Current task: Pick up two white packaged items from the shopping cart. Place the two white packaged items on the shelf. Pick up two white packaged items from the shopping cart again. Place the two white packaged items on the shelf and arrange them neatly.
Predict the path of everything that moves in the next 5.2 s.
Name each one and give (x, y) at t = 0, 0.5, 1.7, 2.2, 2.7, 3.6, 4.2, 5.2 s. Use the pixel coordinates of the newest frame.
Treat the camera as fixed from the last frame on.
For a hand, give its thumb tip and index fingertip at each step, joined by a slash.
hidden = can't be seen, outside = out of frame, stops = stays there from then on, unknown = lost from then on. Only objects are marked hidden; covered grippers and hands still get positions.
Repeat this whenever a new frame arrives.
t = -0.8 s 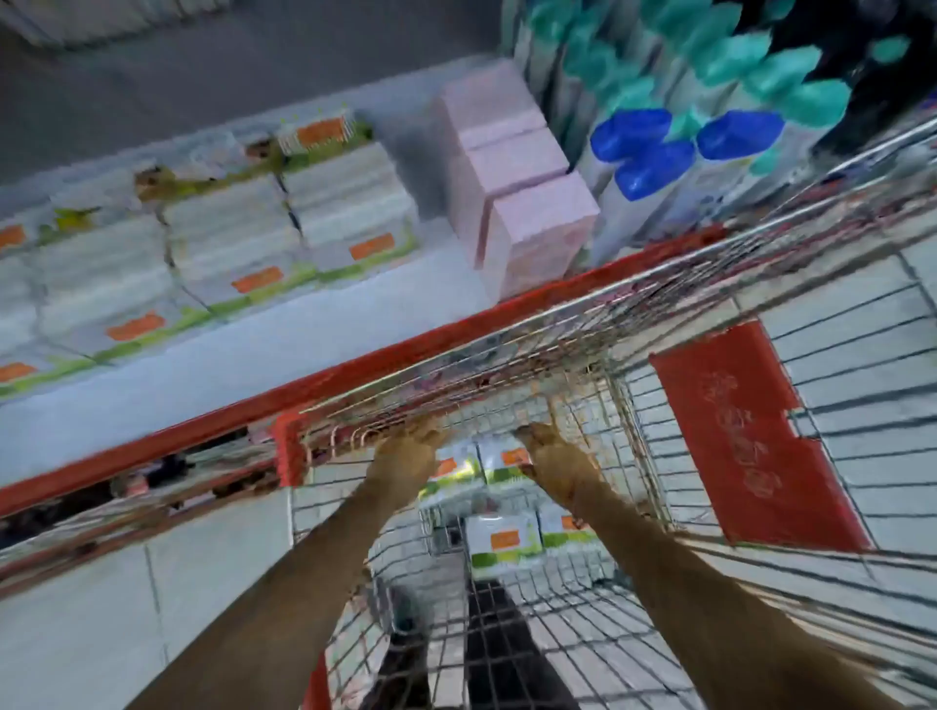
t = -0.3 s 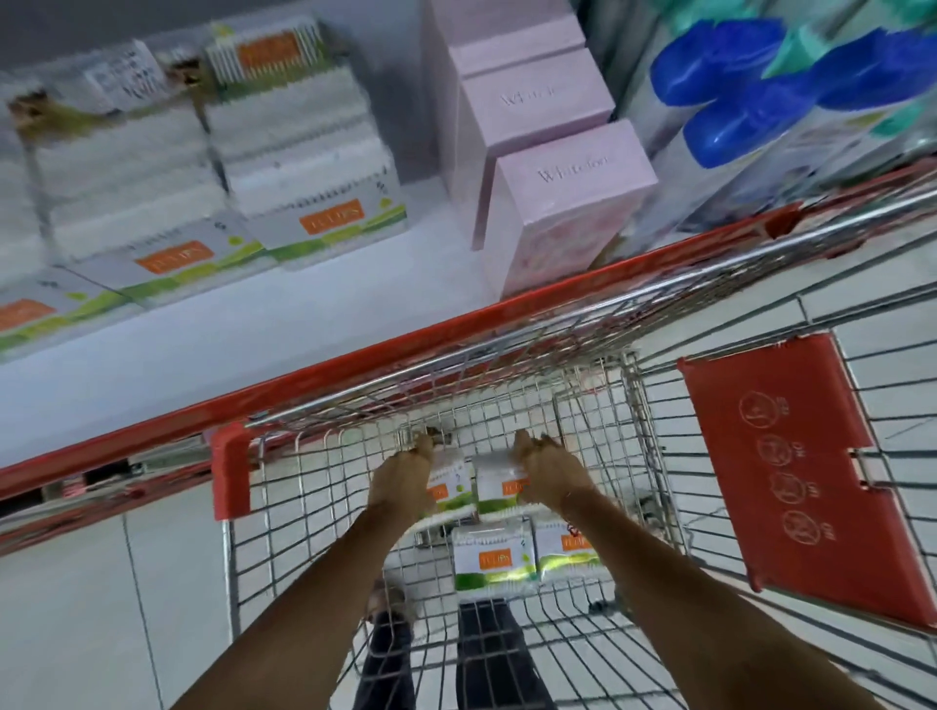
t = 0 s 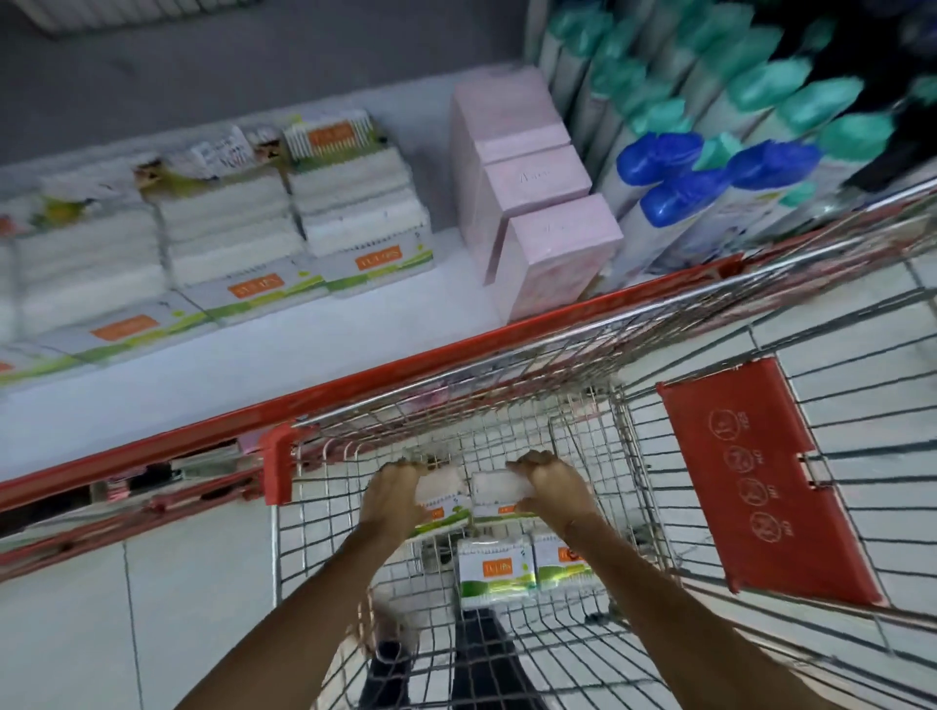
white cotton swab pack: (436, 501) (331, 461) (36, 422) outside stops
white cotton swab pack: (501, 495) (446, 449) (155, 388) stops
white cotton swab pack: (496, 568) (496, 568) (496, 568) (496, 568) (496, 568) (503, 576) (457, 550) (311, 344)
white cotton swab pack: (562, 558) (562, 558) (562, 558) (562, 558) (562, 558) (559, 578) (545, 541) (415, 310)
left hand: (427, 515)/(422, 468) (324, 508)/(317, 420) outside (136, 421)/(143, 390) (487, 473)/(486, 461) (492, 596)/(490, 527) (446, 575)/(445, 514) (291, 376)/(279, 292)
right hand: (515, 506)/(507, 462) (465, 477)/(452, 405) (135, 417)/(96, 345) (257, 415)/(251, 376) (542, 498)/(538, 475) (578, 577)/(568, 537) (562, 562)/(550, 513) (428, 332)/(407, 263)

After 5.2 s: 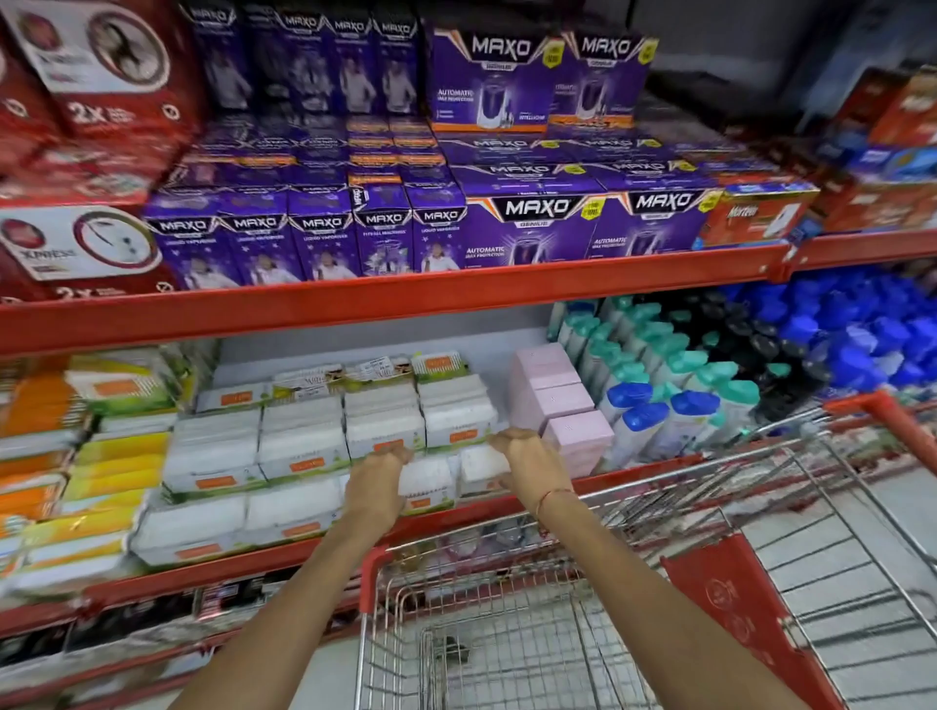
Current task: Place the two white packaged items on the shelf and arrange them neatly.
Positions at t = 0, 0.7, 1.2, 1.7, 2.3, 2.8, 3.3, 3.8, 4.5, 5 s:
white cotton swab pack: (189, 530) (189, 530) (213, 510) (212, 495) (204, 495) stops
white cotton swab pack: (293, 509) (293, 509) (307, 496) (314, 479) (303, 479) stops
white cotton swab pack: (422, 483) (399, 489) (399, 489) (399, 489) (404, 488) (399, 473) (392, 458) stops
white cotton swab pack: (485, 468) (494, 470) (494, 470) (494, 470) (488, 470) (482, 460) (468, 447) (451, 440) stops
left hand: (408, 503)/(408, 449) (270, 503)/(273, 515) (202, 508)/(215, 532) (210, 487)/(222, 515) (369, 487)/(375, 529) (392, 465)/(391, 476) (387, 449)/(388, 466) (278, 468)/(254, 419) (246, 504)/(219, 435) (335, 496)/(288, 391)
right hand: (497, 481)/(487, 438) (394, 485)/(390, 487) (305, 500)/(317, 499) (320, 483)/(327, 483) (433, 493)/(432, 515) (488, 456)/(490, 464) (477, 439)/(470, 454) (312, 467)/(329, 401) (273, 501)/(288, 402) (332, 476)/(364, 370)

